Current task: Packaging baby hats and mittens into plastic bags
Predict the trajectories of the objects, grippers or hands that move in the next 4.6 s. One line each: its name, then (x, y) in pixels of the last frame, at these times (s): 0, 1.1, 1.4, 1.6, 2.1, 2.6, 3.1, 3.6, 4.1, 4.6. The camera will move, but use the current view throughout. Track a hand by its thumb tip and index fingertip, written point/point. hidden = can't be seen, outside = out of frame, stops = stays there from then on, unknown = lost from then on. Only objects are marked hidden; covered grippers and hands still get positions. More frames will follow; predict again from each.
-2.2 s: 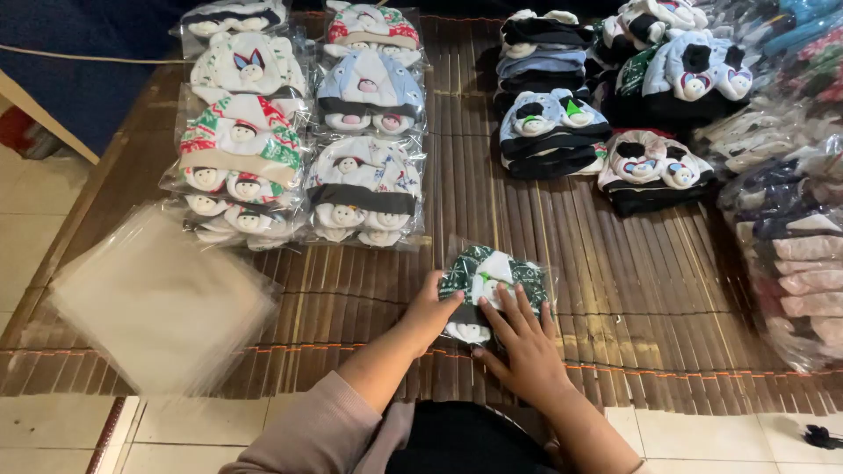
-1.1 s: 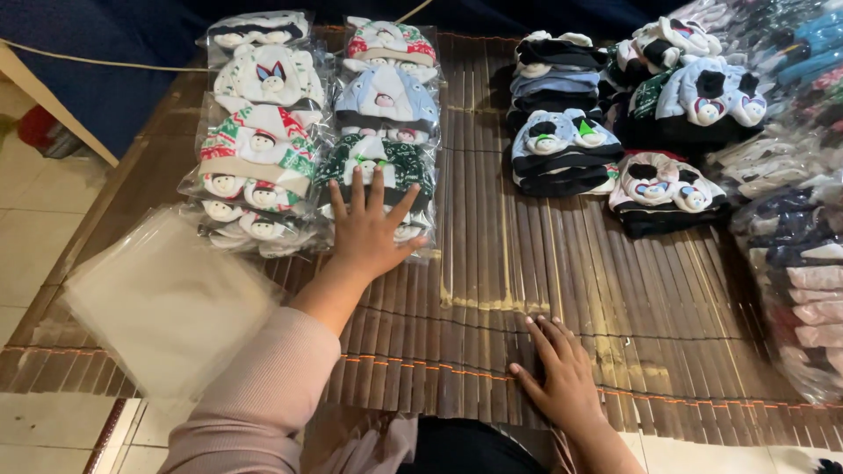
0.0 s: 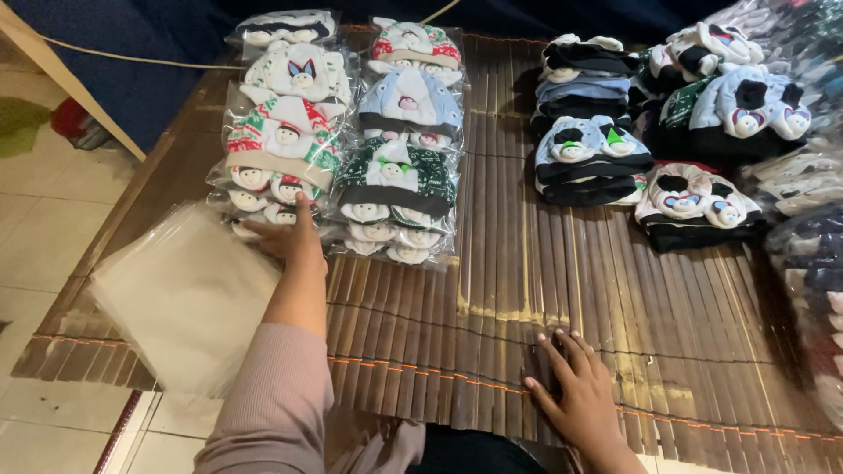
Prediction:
bagged green patterned hat set: (395, 182) (395, 182) (395, 182) (395, 179) (399, 155) (403, 140) stops
stack of bagged hats with red-green hat on top: (277, 169) (277, 150) stops
stack of bagged white patterned hats: (391, 237) (391, 237) (391, 237) (391, 238) (395, 210) (399, 192) stops
left hand: (300, 195)/(244, 223) (289, 184)/(244, 217) (415, 251)/(326, 239) (431, 242)/(346, 228) (436, 213)/(354, 203) (438, 195)/(359, 186) (442, 223)/(368, 202) (427, 331)/(429, 297) stops
right hand: (527, 382)/(543, 336) (528, 382)/(542, 338) (526, 381)/(541, 338) (526, 380)/(541, 337) (523, 379)/(539, 336) (524, 378)/(539, 335) (528, 378)/(543, 334) (599, 222)/(609, 193) (583, 168)/(569, 146) (594, 152)/(592, 136)

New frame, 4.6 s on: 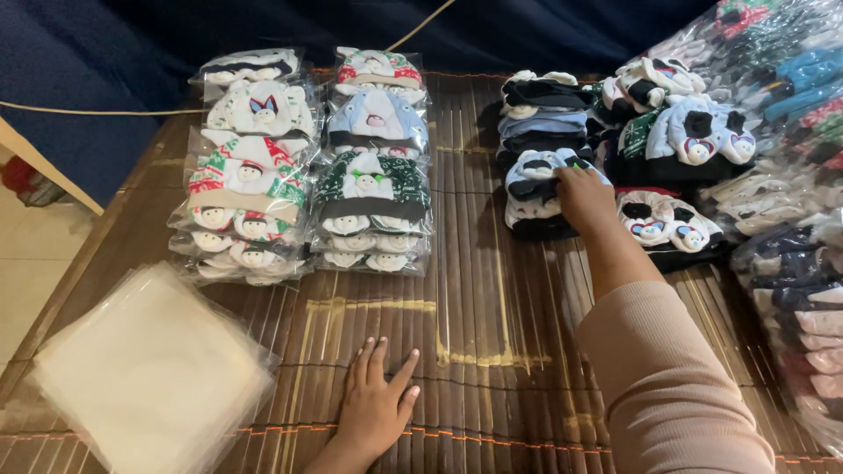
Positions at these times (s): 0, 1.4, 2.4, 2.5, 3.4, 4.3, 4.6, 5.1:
light blue baby hat with ears: (553, 178) (456, 351) (456, 363) (456, 363) (467, 360) (482, 361) (483, 361) (486, 355)
light blue snowman bootie: (535, 171) (437, 364) (349, 314) (372, 334) stops
light blue snowman bootie: (576, 167) (486, 356) (561, 328) (542, 344) (542, 345) (584, 351) (576, 361) (501, 375)
left hand: (414, 389)/(414, 352) (397, 395)/(397, 343) (351, 342)/(353, 335) (368, 366)/(372, 355) (447, 381)/(450, 371) (475, 331)/(472, 331) (479, 335)/(475, 330) (481, 335)/(476, 341)
right hand: (561, 186)/(558, 172) (452, 407)/(442, 376) (570, 360)/(579, 346) (543, 382)/(542, 362) (498, 373)/(498, 365) (605, 359)/(600, 335) (581, 379)/(591, 353) (490, 404)/(478, 392)

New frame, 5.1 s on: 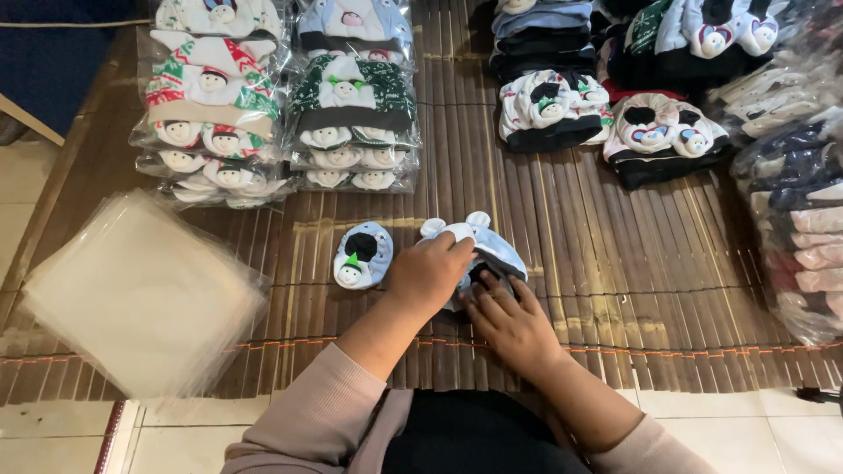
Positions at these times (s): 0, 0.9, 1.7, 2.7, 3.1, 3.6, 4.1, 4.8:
light blue baby hat with ears: (474, 266) (462, 269) (453, 277) (462, 273) stops
light blue snowman bootie: (362, 254) (355, 253) (478, 258) (439, 312) (433, 321) (443, 319) (441, 321) (433, 328)
light blue snowman bootie: (489, 283) (489, 321) stops
left hand: (469, 247)/(464, 253) (378, 302)/(375, 260) (449, 304)/(451, 297) (432, 292)/(441, 292) (413, 299)/(433, 290) (439, 327)/(447, 315) (430, 325)/(437, 314) (409, 312)/(426, 303)
right hand: (478, 312)/(466, 302) (363, 303)/(362, 265) (501, 271)/(503, 252) (426, 334)/(426, 317) (468, 338)/(447, 320) (507, 310)/(497, 295) (508, 305)/(501, 294) (521, 319)/(513, 303)

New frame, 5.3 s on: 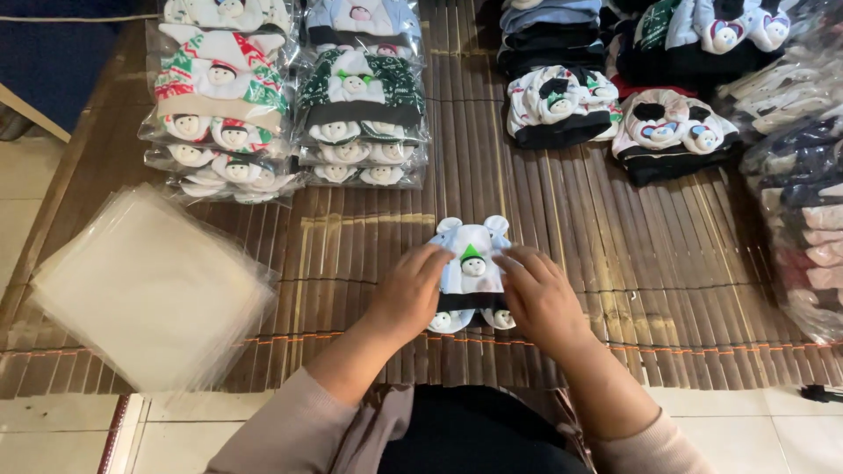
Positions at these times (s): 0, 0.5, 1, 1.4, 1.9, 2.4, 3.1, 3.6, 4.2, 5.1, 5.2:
light blue baby hat with ears: (472, 267) (461, 270) (459, 272) (468, 268) (470, 270) (469, 272) (477, 261) (468, 258) (486, 275) (561, 268) (565, 270)
light blue snowman bootie: (448, 317) (448, 317) (448, 317) (448, 317) (448, 317) (441, 326) (466, 322) (460, 306) hidden hidden hidden
clear plastic bag: hidden hidden hidden hidden hidden hidden hidden hidden (150, 293) (420, 265) (425, 266)
left hand: (435, 272)/(454, 249) (443, 226)/(439, 216) (434, 211)/(432, 207) (475, 272)/(470, 236) (459, 271)/(449, 230) (438, 279)/(403, 276) (477, 268)/(459, 246) (455, 272)/(462, 256) (255, 337)/(230, 320) (466, 324)/(450, 311) (472, 325)/(455, 310)
right hand: (504, 279)/(493, 259) (460, 282)/(454, 247) (453, 300)/(444, 262) (467, 295)/(465, 259) (486, 287)/(485, 249) (499, 284)/(533, 278) (497, 272)/(513, 262) (483, 288)/(499, 254) (502, 294)/(514, 264) (579, 295)/(597, 267) (584, 297)/(601, 271)

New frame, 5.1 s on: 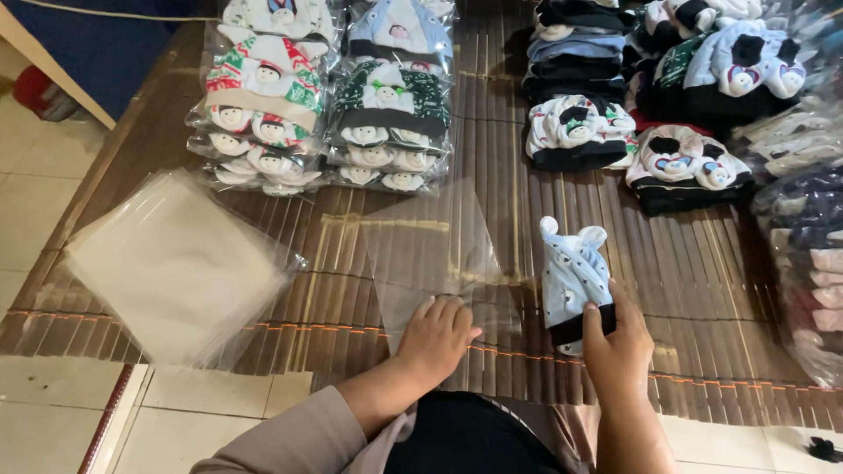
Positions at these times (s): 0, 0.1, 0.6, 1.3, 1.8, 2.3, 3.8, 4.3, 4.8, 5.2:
light blue baby hat with ears: (576, 283) (580, 285) (605, 286) (562, 363) (554, 387) (568, 361) (534, 270) (531, 256) (533, 244) (532, 241)
clear plastic bag: (439, 267) (443, 269) (494, 284) (508, 249) (508, 248) (513, 246) (536, 251) (532, 271) (538, 260) (537, 254)
left hand: (478, 329)/(464, 315) (483, 331)/(468, 314) (465, 340)/(487, 328) (484, 301)/(481, 295) (505, 303)/(485, 308) (506, 309)/(502, 307) (560, 321)/(571, 304) (573, 348)/(588, 337) (568, 353)/(575, 327) (551, 322)/(565, 310)
right hand: (593, 311)/(612, 285) (597, 313)/(615, 289) (621, 315)/(641, 291) (605, 379)/(596, 333) (595, 395)/(575, 356) (601, 370)/(594, 337) (543, 337)/(552, 317) (541, 326)/(550, 302) (537, 358)/(539, 312) (524, 318)/(516, 282)

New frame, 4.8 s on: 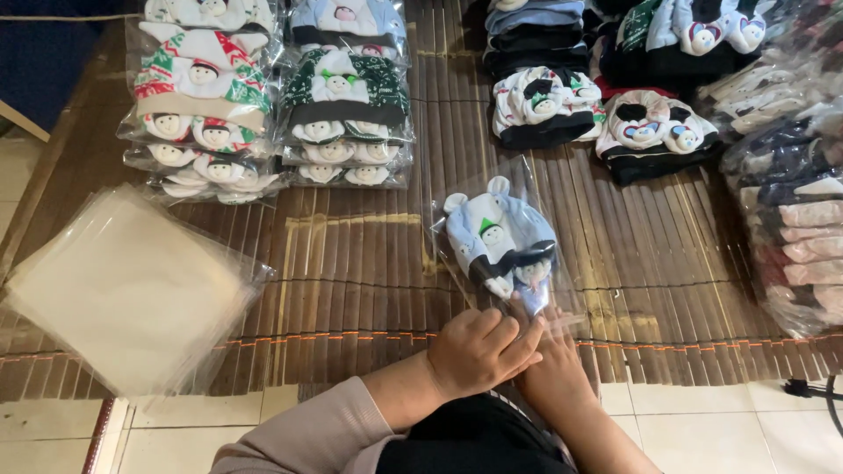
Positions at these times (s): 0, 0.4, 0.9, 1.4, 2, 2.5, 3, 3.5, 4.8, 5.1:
light blue snowman bootie: (498, 283) (487, 282) (477, 292) (489, 289) (490, 289) (470, 287) (465, 270) (460, 270) (461, 286) (461, 286)
light blue snowman bootie: (532, 274) (535, 266) (534, 271) (537, 272) (535, 271) (521, 284) (514, 276) (511, 274) (500, 289) (500, 289)
clear plastic bag: (503, 250) (500, 246) (498, 250) (503, 256) (503, 255) (491, 261) (492, 263) (488, 262) (477, 272) (477, 272)
left hand: (539, 344)/(543, 318) (519, 317)/(532, 302) (503, 331)/(515, 314) (466, 328)/(466, 317) (465, 273)/(433, 261) (447, 277)/(424, 255) (441, 268)/(422, 244) (433, 258)/(414, 248) (482, 250)/(467, 199) (481, 251)/(466, 201)
right hand: (513, 347)/(511, 302) (495, 310)/(485, 275) (485, 309)/(473, 276) (508, 341)/(503, 299) (577, 269)/(575, 276) (550, 283)/(545, 292) (546, 276)/(554, 287) (542, 281)/(540, 291) (490, 241)/(486, 209) (489, 241)/(486, 209)

